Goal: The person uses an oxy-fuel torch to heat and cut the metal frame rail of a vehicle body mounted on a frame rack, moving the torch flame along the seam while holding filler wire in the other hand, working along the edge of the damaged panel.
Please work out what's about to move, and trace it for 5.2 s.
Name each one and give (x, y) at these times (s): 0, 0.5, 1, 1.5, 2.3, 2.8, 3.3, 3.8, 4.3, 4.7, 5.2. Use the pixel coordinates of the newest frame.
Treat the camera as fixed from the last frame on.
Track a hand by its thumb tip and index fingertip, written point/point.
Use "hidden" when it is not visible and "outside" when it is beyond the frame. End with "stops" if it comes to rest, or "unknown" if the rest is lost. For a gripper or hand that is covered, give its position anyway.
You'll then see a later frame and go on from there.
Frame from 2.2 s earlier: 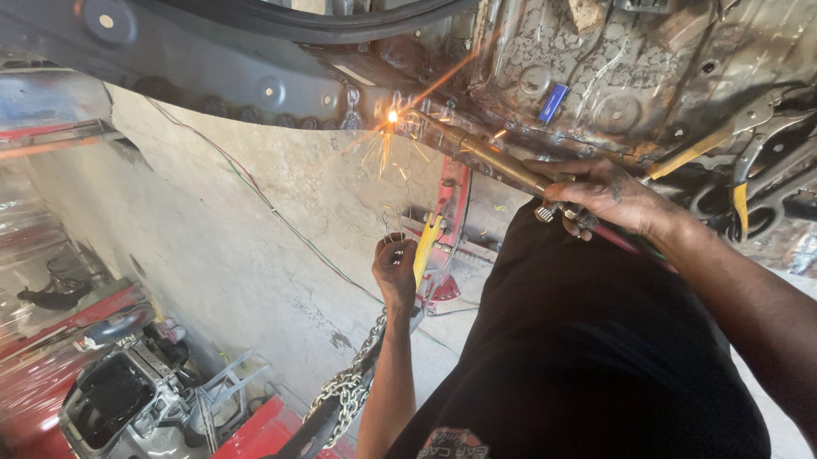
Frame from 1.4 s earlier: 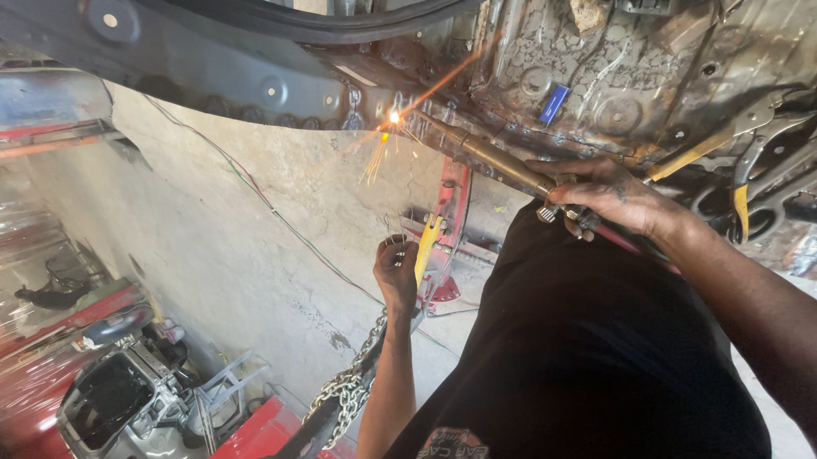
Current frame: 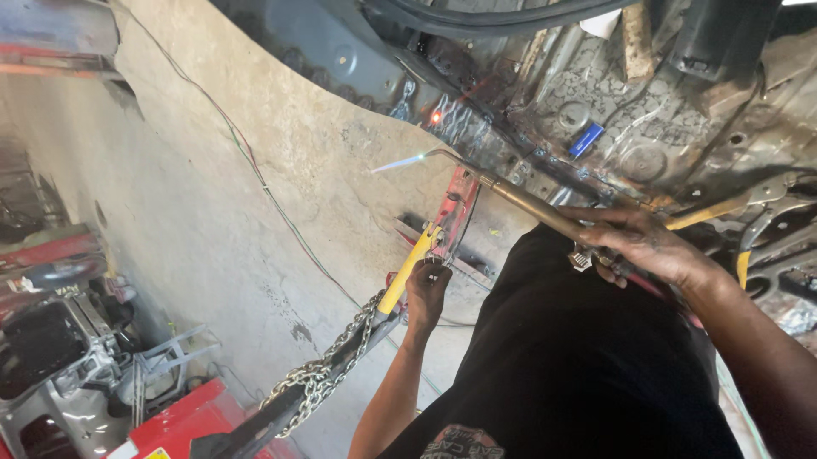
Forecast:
brass oxy-fuel torch: (531, 205) (526, 215) (526, 213) (527, 217) (538, 210) (556, 199) (542, 178) stops
thin bent filler wire: (431, 247) (434, 267) (439, 271) (443, 277) (433, 272) (418, 249) (415, 211) (423, 209) stops
left hand: (449, 273)/(447, 269) (444, 285)/(440, 283) (453, 282)/(452, 280) (454, 286)/(453, 284) (445, 283)/(443, 284) (432, 281)/(428, 279) (421, 245)/(418, 242) stops
right hand: (585, 237)/(565, 214) (587, 249)/(563, 219) (590, 241)/(573, 223) (589, 250)/(575, 223) (599, 250)/(581, 218) (608, 236)/(587, 206) (586, 226)/(573, 200) (583, 226)/(570, 195) (584, 224)/(571, 194) (584, 223)/(571, 193) (581, 232)/(574, 193)

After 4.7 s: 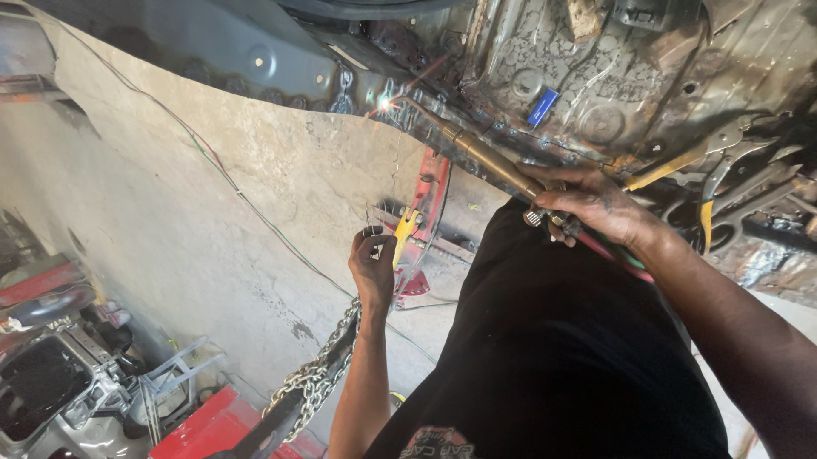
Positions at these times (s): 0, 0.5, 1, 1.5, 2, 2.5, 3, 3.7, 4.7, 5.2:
right hand: (536, 200)/(524, 170) (536, 208)/(527, 169) (535, 216)/(526, 172) (534, 219)/(524, 173) (534, 219)/(525, 172) (536, 199)/(524, 171) stops

